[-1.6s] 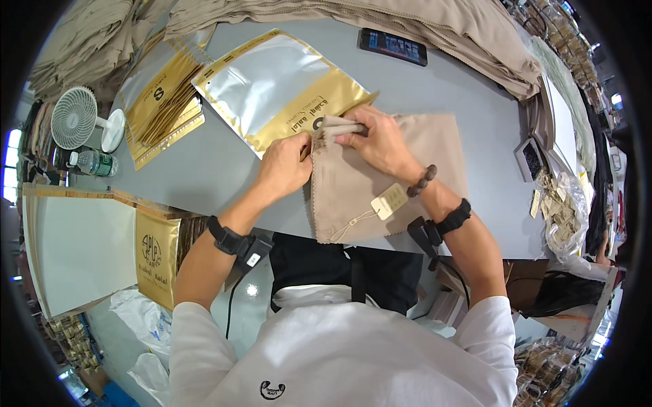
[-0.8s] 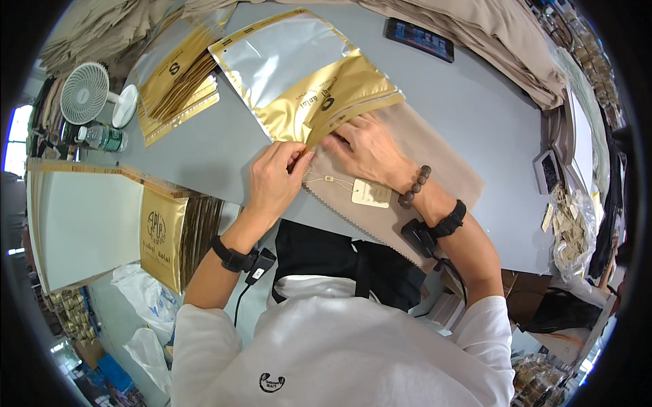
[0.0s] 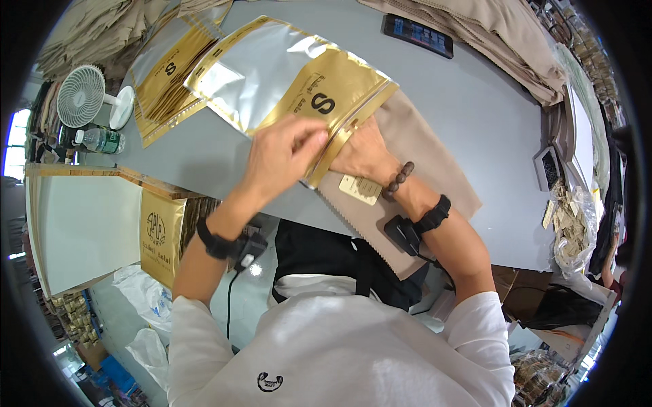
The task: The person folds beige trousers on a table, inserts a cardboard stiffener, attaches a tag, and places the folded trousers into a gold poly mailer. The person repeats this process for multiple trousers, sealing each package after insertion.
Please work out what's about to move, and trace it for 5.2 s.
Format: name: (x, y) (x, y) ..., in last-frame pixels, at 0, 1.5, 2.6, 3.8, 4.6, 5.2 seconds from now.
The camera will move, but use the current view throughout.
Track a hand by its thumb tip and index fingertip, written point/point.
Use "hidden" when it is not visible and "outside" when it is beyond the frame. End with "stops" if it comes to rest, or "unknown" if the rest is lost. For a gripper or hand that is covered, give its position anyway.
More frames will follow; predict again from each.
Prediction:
folded beige trousers with tag: (407, 188) (380, 202) (395, 205) (366, 203) (354, 137) (331, 160)
gold poly mailer: (293, 90) (296, 92) (321, 98) (324, 83) (306, 70) (288, 106)
left hand: (322, 137)/(320, 124) (324, 173)/(314, 127) (334, 181)/(346, 158) (338, 215)/(338, 197) (349, 176)/(348, 148) (340, 196)/(342, 173)
right hand: (311, 150)/(310, 117) (328, 139)/(327, 118) (404, 266)/(400, 240) (400, 250)/(392, 234) (389, 189)/(358, 153) (371, 183)/(337, 164)

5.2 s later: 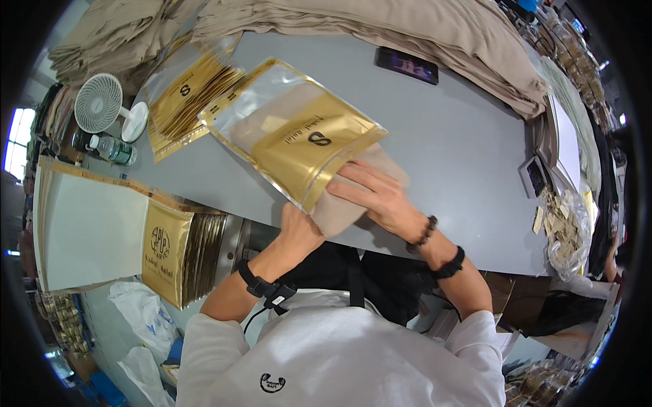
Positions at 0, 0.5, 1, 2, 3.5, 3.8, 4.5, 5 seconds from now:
folded beige trousers with tag: (331, 178) (268, 112) hidden hidden hidden hidden hidden hidden
gold poly mailer: (293, 130) (298, 133) (355, 117) (357, 135) (341, 147) (340, 148) (346, 158) (347, 159)
left hand: (339, 211)/(341, 191) (335, 215)/(336, 193) (367, 230)/(359, 201) (351, 201)/(362, 192) (362, 222)/(368, 217) (363, 225)/(369, 221) (307, 135)/(301, 116) (333, 169)/(325, 134)
right hand: (367, 198)/(337, 180) (323, 165)/(319, 152) (379, 185)/(373, 173) (369, 182)/(372, 168) (332, 155)/(333, 133) (325, 149)/(325, 127) (330, 164)/(330, 137) (342, 220)/(340, 195)

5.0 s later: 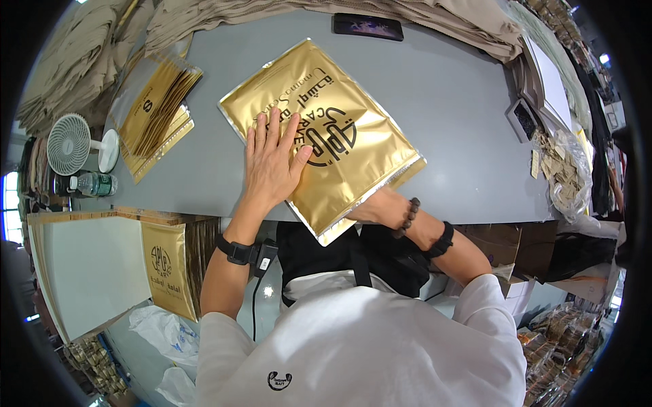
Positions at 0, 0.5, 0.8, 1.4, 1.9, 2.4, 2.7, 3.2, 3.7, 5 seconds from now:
gold poly mailer: (321, 134) (320, 134) (315, 147) (303, 156) (298, 161) (300, 168) (274, 199) (169, 270) (160, 265) (160, 265)
left hand: (309, 148)/(294, 114) (352, 188)/(352, 156) (345, 259)/(344, 249) (319, 234)/(324, 231) (300, 233)/(306, 232) (298, 255)/(303, 249) (265, 232)/(268, 225) (181, 285)/(188, 278) (165, 251)/(180, 255) outside
right hand: (331, 198)/(322, 172) (406, 164)/(418, 158) (384, 210)/(390, 229) (339, 242)/(345, 259) (340, 246)/(353, 260) (390, 175)/(386, 172) (393, 166)/(394, 154) (399, 173)/(392, 165) (407, 86)/(405, 81) outside

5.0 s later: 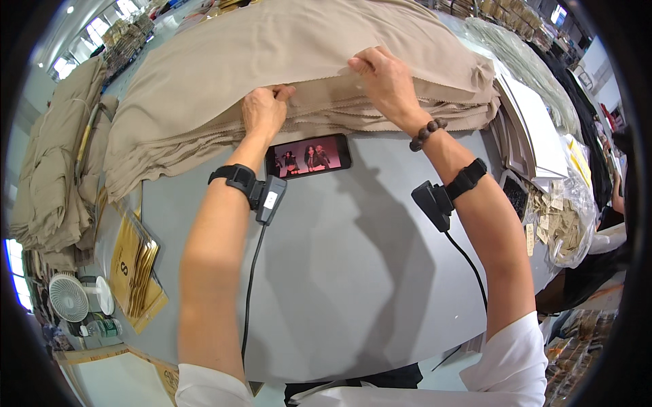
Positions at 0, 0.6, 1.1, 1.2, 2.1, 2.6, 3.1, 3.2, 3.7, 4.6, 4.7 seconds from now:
beige trousers: (306, 51) (343, 41) (380, 47) (396, 60) (357, 67) (264, 86) (263, 156) (281, 150) (377, 189) hidden hidden
left hand: (289, 87)/(281, 89) (224, 77)/(226, 90) (217, 90)/(209, 85) (295, 96)/(280, 73) (407, 112)/(412, 111) (128, 146)/(131, 145) (133, 182)/(137, 180) (199, 188)/(198, 170) (222, 221)/(223, 199) unknown
right hand: (352, 63)/(354, 63) (477, 68)/(471, 62) (512, 87)/(518, 79) (498, 121)/(505, 114) (589, 209)/(597, 204) (604, 199)/(599, 193) (539, 176)/(536, 161) (420, 227)/(389, 198) (623, 224)/(627, 194) unknown

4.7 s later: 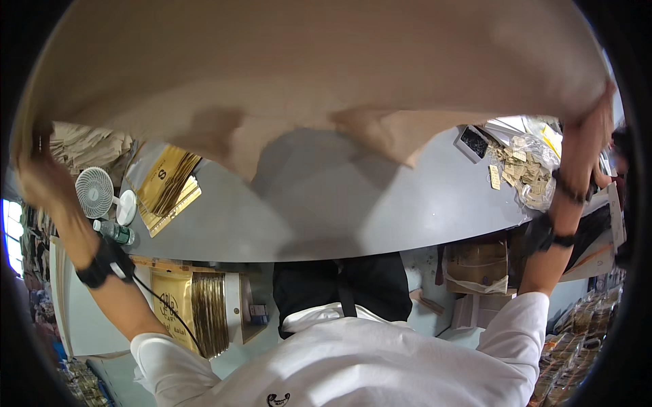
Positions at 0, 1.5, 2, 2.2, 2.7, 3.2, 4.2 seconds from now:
beige trousers: (316, 66) (330, 183) (328, 223) (325, 216) (332, 188) (323, 211) (332, 210)
left hand: (31, 136)/(33, 117) (198, 158)/(197, 154) (211, 202)/(205, 194) (221, 165)/(211, 164) (173, 185)/(170, 182) (209, 238)/(199, 232) (215, 244)/(201, 235)
right hand: (589, 84)/(589, 74) (447, 128)/(446, 126) (436, 171)/(440, 166) (424, 139)/(432, 137) (459, 154)/(463, 151) (426, 194)/(426, 176) (473, 123)/(478, 117)

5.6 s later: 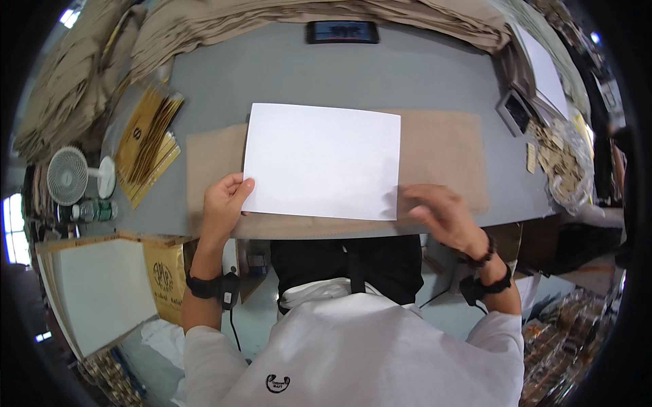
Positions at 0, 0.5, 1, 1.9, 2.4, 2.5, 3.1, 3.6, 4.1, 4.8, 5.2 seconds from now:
beige trousers: (428, 163) (363, 167) (270, 166) (274, 166) (339, 158) stops
white cardboard stiffener: (322, 161) (270, 174) hidden hidden hidden hidden hidden hidden hidden hidden hidden
cream hang tag with string: hidden hidden hidden hidden hidden hidden (535, 154) (542, 159) (408, 121) (382, 157) (382, 157)
left hand: (249, 181)/(252, 180) (206, 201)/(207, 200) (210, 181)/(224, 181) (207, 188)/(193, 168) (207, 195)/(201, 172) (210, 195)/(204, 173) (273, 183)/(264, 156) stops
right hand: (418, 210)/(416, 193) (487, 164)/(487, 167) (246, 221)/(230, 195) (267, 227)/(248, 216) (264, 235)/(235, 226) (311, 217)/(288, 203) (533, 159)/(534, 158) (553, 152)/(555, 152) (434, 125)/(429, 113) (506, 108)/(508, 106) (508, 108)/(511, 110)

